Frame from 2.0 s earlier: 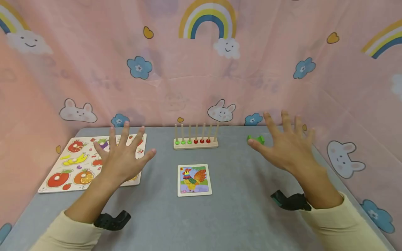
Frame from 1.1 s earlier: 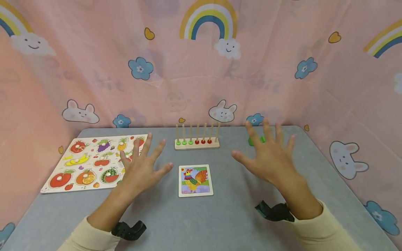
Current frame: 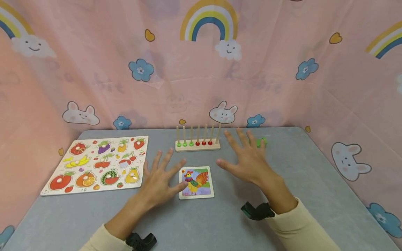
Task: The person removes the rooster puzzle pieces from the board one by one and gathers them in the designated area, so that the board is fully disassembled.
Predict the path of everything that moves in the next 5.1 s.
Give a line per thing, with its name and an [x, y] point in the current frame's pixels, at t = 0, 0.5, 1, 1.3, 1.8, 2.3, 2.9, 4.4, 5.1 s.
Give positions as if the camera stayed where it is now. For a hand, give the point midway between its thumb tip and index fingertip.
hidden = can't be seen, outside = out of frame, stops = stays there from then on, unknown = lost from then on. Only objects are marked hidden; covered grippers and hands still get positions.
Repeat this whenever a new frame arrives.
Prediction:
left hand: [193, 171] [195, 178] [196, 183] [196, 185] [197, 188] unknown

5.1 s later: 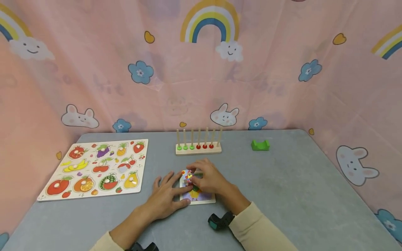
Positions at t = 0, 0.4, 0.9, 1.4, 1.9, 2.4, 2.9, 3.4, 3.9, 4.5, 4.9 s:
jigsaw piece with sun and rooster head: [187, 175] [193, 173] [206, 170] [224, 168] [235, 167] [238, 170] stops
right hand: [194, 173] [201, 171] [214, 169] [231, 167] [241, 166] [245, 168] [246, 170] [244, 164] [238, 161] [224, 159] [216, 159]

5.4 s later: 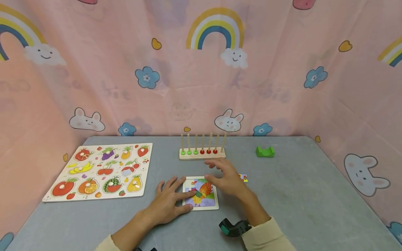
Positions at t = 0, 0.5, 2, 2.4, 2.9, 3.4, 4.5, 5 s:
light blue jigsaw piece: [199, 182] [199, 182] [199, 183] [198, 182] [199, 182] [200, 180] [226, 168] [245, 167]
right hand: [211, 169] [206, 174] [205, 181] [204, 181] [204, 182] [206, 178] [231, 167] [250, 166]

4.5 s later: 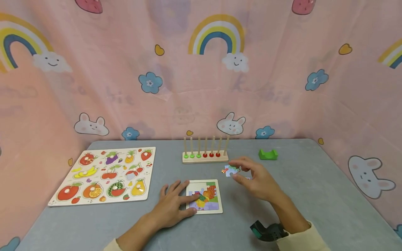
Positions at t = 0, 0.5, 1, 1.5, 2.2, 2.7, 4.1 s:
light blue jigsaw piece: [230, 171] [249, 170] [260, 171] [265, 176] [265, 180] stops
right hand: [235, 170] [253, 168] [264, 169] [268, 173] [269, 177] [272, 175] [247, 163]

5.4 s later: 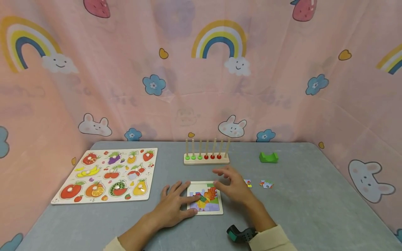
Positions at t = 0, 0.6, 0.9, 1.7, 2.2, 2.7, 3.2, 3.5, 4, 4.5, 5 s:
green and orange jigsaw piece: [212, 188] [212, 188] [212, 188] [212, 188] [213, 188] [213, 185] [222, 178] [230, 175] [245, 175] [261, 174] [272, 175]
right hand: [219, 176] [215, 185] [215, 187] [215, 187] [218, 187] [218, 183] [226, 176] [235, 174] [250, 174] [266, 173] [277, 174]

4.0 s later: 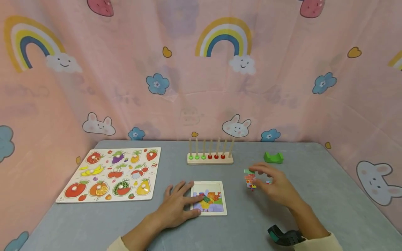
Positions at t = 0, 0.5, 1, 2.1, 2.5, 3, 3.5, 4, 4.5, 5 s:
green and orange jigsaw piece: [249, 176] [266, 175] [278, 176] [288, 184] [289, 186] [288, 185] [288, 185] [288, 185] hidden hidden
right hand: [255, 174] [271, 173] [282, 175] [293, 181] [293, 181] [293, 180] [292, 179] [292, 176] [284, 173] [277, 173]

